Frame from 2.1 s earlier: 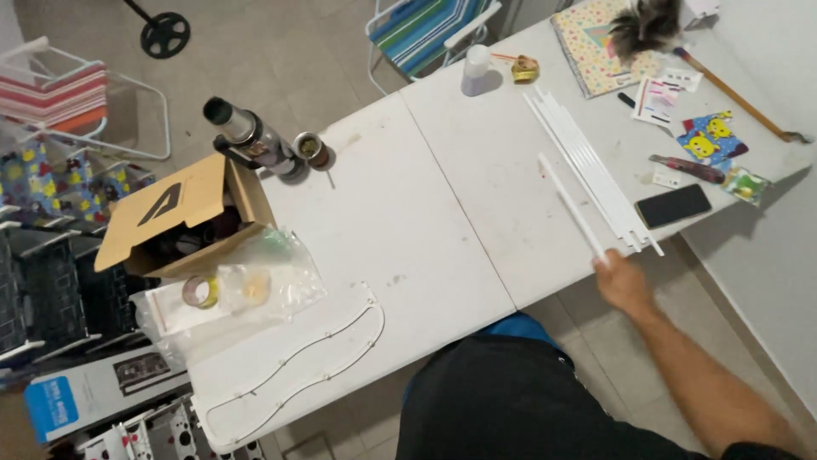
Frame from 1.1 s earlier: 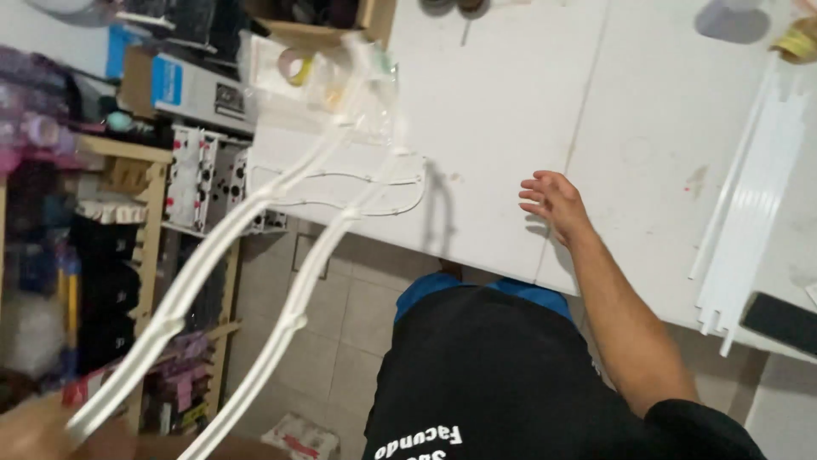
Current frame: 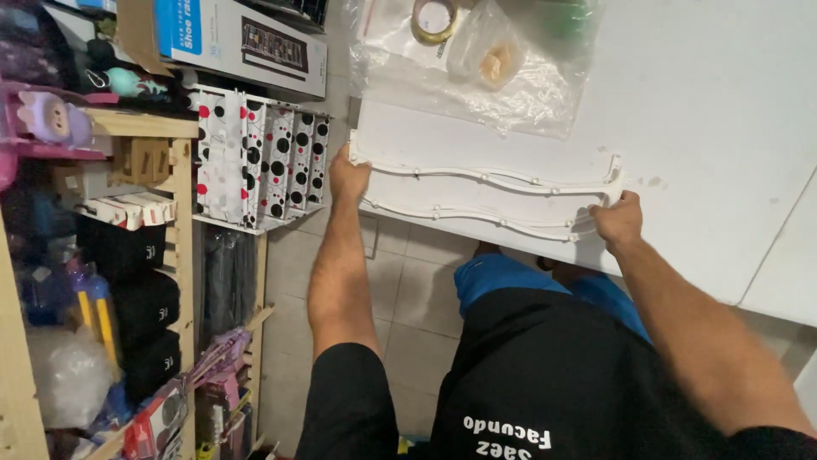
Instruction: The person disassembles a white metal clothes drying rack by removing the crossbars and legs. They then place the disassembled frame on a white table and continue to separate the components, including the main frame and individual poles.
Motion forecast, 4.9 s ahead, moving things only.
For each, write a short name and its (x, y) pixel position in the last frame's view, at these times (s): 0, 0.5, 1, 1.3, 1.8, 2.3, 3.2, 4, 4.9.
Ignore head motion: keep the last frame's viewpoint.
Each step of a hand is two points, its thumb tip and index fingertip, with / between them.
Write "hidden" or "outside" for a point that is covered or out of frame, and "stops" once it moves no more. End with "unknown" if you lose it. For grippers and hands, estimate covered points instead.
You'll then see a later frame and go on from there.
white wavy side frame: (485, 202) (469, 201) (485, 169) (489, 172) (492, 151) (492, 151) (492, 151) hidden hidden
left hand: (376, 169)/(358, 147) (352, 159)/(341, 149) (385, 136)/(356, 109) (412, 163)/(393, 136) (497, 279)/(500, 267) (289, 270)/(273, 216) (79, 193)/(57, 141) outside outside
right hand: (593, 211)/(620, 198) (582, 207)/(598, 198) (604, 187)/(634, 167) (619, 214)/(634, 200) (563, 245)/(559, 225) (267, 287)/(256, 238) (98, 207)/(68, 133) outside outside

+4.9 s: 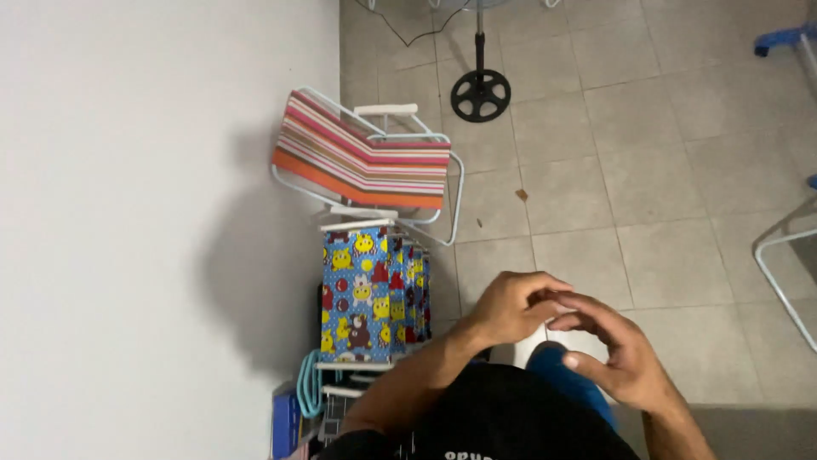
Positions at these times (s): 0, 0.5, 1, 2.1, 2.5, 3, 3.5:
left hand: (561, 302)/(572, 290) (762, 19)/(756, 16) outside outside outside outside outside
right hand: (562, 357)/(560, 295) (750, 60)/(725, 28) outside outside outside outside outside

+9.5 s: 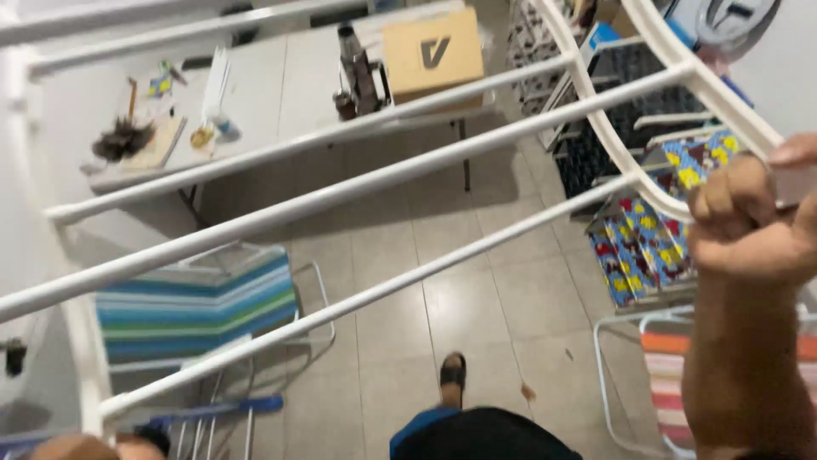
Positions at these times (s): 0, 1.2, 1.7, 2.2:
white rack with crossbars: (351, 179) outside outside outside
right hand: outside/(781, 166) outside outside outside

